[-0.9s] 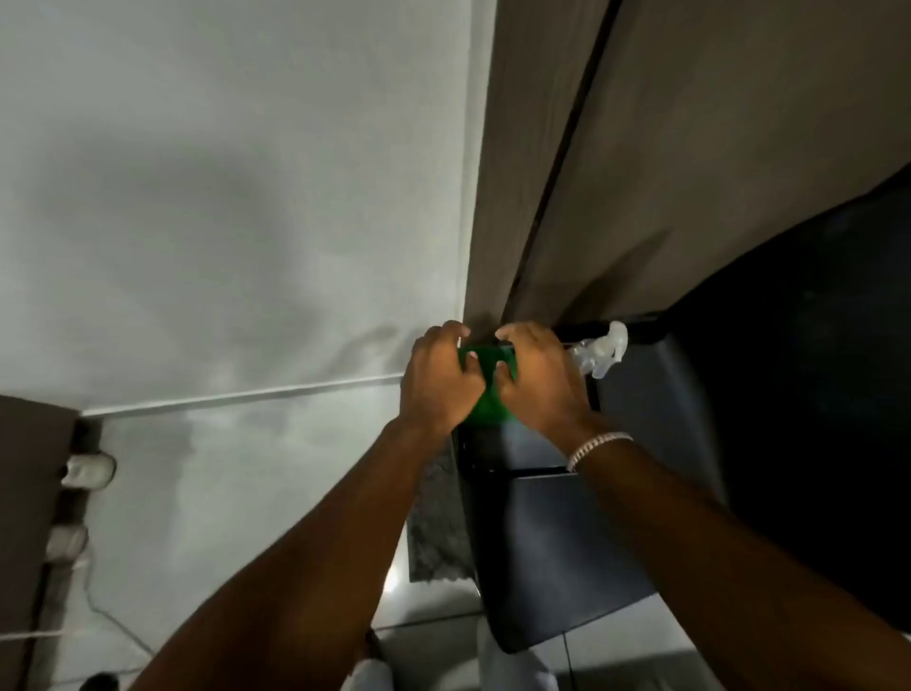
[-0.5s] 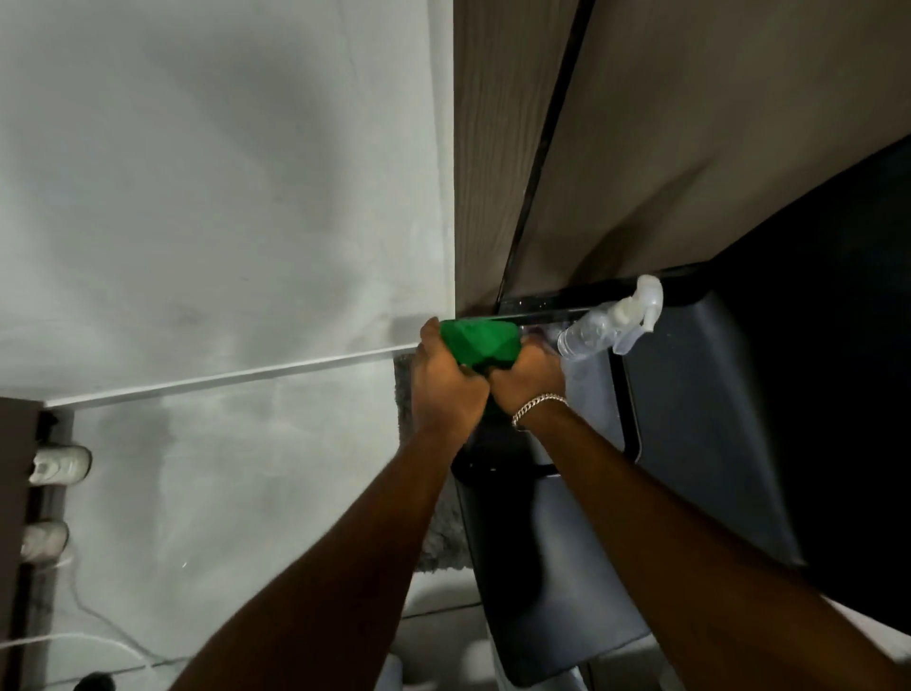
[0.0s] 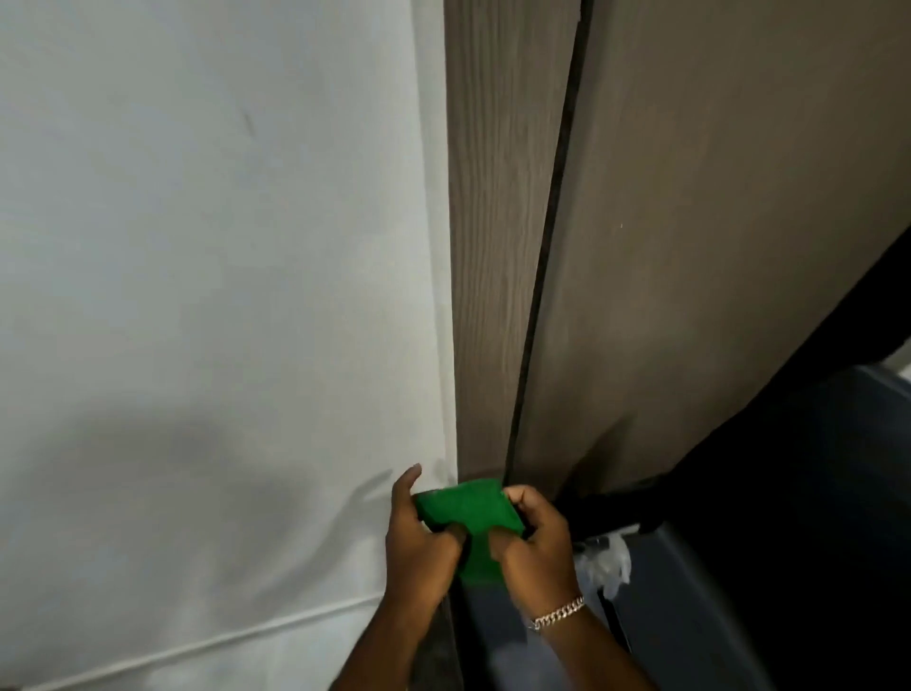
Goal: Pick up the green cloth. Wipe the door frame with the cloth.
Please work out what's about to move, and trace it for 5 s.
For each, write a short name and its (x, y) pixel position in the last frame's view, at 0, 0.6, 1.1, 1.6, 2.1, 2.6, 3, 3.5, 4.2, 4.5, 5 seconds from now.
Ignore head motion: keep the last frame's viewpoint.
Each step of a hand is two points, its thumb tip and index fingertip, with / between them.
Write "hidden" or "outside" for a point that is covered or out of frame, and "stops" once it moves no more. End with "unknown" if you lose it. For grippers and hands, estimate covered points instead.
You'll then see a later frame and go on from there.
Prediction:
green cloth: (473, 524) outside outside outside outside outside outside outside outside outside hidden
right hand: (490, 521)/(487, 499) outside outside outside outside outside outside outside unknown

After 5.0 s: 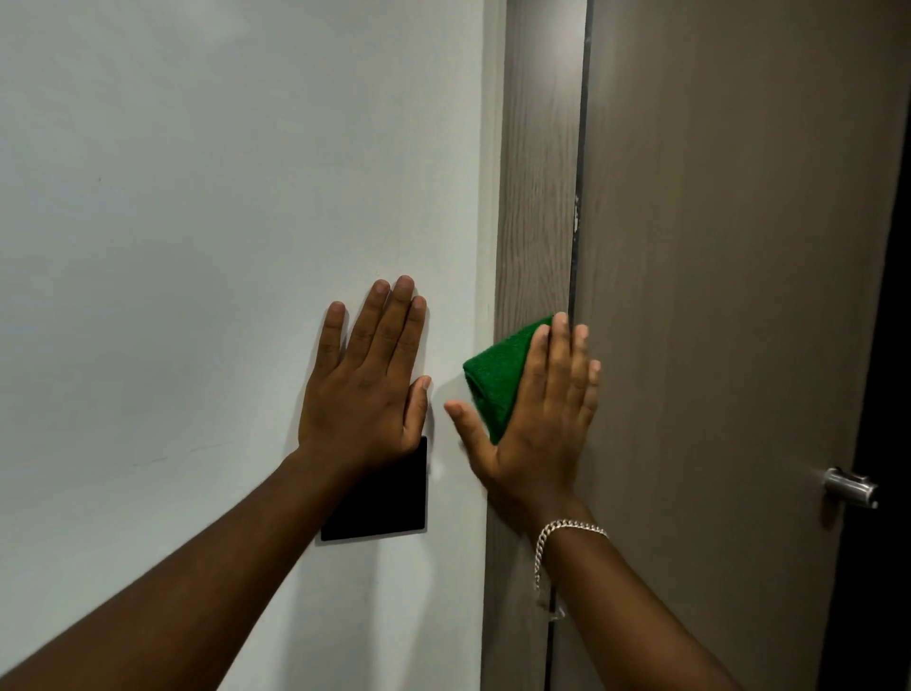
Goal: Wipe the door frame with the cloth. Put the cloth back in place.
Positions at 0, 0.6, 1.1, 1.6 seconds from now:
green cloth: (518, 376) (519, 394) (502, 390) (511, 504)
left hand: (422, 376)/(410, 295) (421, 378)/(409, 296) (427, 384)/(418, 302) (515, 553)/(490, 497)
right hand: (458, 404)/(548, 335) (456, 425)/(535, 329) (445, 430)/(514, 340) (484, 582)/(512, 474)

